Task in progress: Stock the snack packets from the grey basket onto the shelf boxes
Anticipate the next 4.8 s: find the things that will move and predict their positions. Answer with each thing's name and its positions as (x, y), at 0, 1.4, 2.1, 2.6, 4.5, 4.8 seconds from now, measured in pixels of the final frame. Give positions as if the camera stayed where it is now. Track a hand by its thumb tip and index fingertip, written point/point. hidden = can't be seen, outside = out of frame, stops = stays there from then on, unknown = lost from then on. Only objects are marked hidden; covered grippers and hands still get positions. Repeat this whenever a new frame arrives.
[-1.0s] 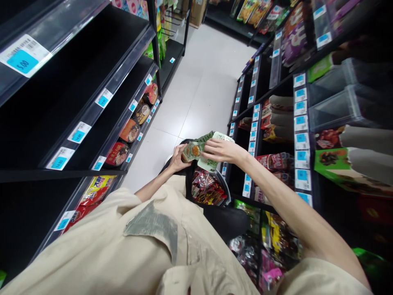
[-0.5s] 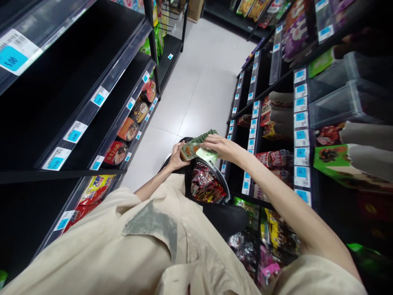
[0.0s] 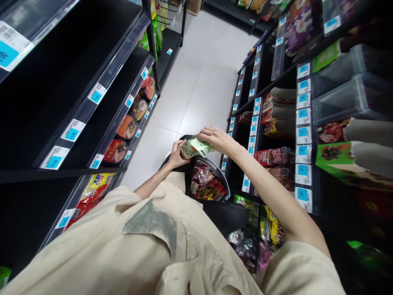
display box of green snack packets: (193, 147) (200, 141) (201, 142) (199, 141) hidden (198, 139)
right hand: (201, 141)/(195, 140) (193, 140)/(199, 143) (191, 149)/(189, 146) (207, 153)/(206, 149) (180, 183)/(176, 180) (184, 180)/(179, 176)

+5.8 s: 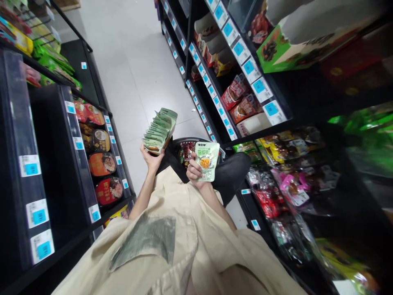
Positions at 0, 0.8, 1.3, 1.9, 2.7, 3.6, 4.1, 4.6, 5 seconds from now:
pale green snack packet: (206, 161) (184, 159) (169, 147) (153, 144) (150, 141) (153, 143) hidden hidden hidden
right hand: (196, 156)/(192, 154) (187, 159)/(196, 160) (167, 154)/(169, 151) (161, 148)/(153, 146) (152, 142)/(148, 138) (156, 146)/(155, 145) (168, 140)/(167, 137) (183, 161)/(183, 158) (199, 151)/(200, 151)

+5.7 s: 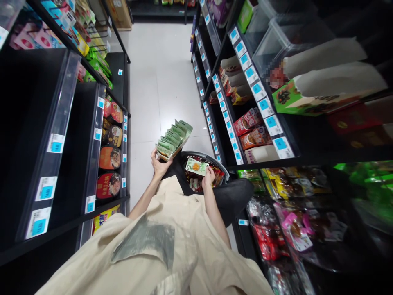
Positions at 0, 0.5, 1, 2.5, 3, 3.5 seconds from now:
pale green snack packet: (196, 166) (195, 174) (195, 174) (167, 152) stops
left hand: (172, 158)/(156, 149) (172, 158)/(162, 153) (173, 159)/(166, 155) (172, 159)/(164, 152) stops
right hand: (207, 167)/(207, 166) (205, 166)/(205, 166) (203, 165)/(203, 165) (164, 153)/(165, 156) (166, 156)/(168, 156) (166, 149)/(166, 151)

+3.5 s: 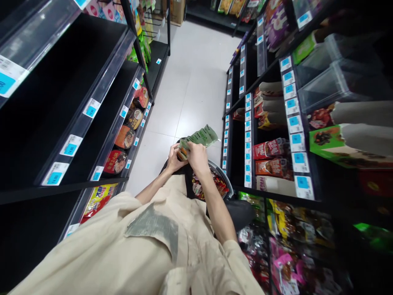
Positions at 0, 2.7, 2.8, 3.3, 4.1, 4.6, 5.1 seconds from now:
pale green snack packet: hidden hidden hidden hidden (198, 170) (201, 169) (210, 169)
right hand: (187, 147)/(186, 148) (204, 138)/(200, 138) (206, 136)/(202, 134) (190, 166)/(193, 165) (200, 169)/(201, 170) (202, 174)/(204, 170) (212, 176)/(210, 173)

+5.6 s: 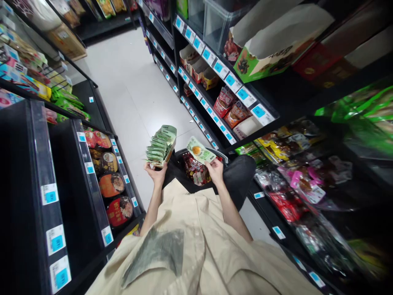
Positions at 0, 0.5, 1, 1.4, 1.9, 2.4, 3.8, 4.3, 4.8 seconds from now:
pale green snack packet: (200, 152) (183, 175) (189, 171) (187, 171) (187, 171) (188, 170) (194, 167) (214, 175) (197, 176)
right hand: (205, 161)/(206, 159) (182, 178)/(184, 173) (185, 177)/(187, 173) (184, 178)/(185, 178) (184, 179)/(185, 176) (185, 179)/(186, 176) (192, 170)/(189, 169) (203, 164)/(199, 163) (196, 165)/(194, 166)

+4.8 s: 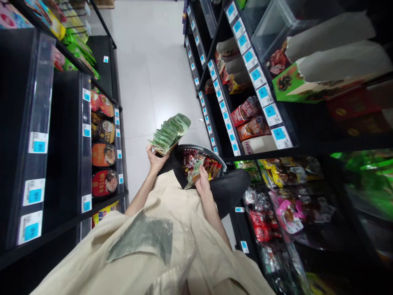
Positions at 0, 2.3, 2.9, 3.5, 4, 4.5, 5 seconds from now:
pale green snack packet: (194, 174) (176, 124) hidden hidden hidden hidden hidden
right hand: (197, 163)/(193, 163) (178, 129)/(175, 128) (177, 125)/(174, 124) (175, 121)/(171, 118) (169, 117)/(171, 125) (176, 122)/(178, 121) (176, 128)/(174, 123)

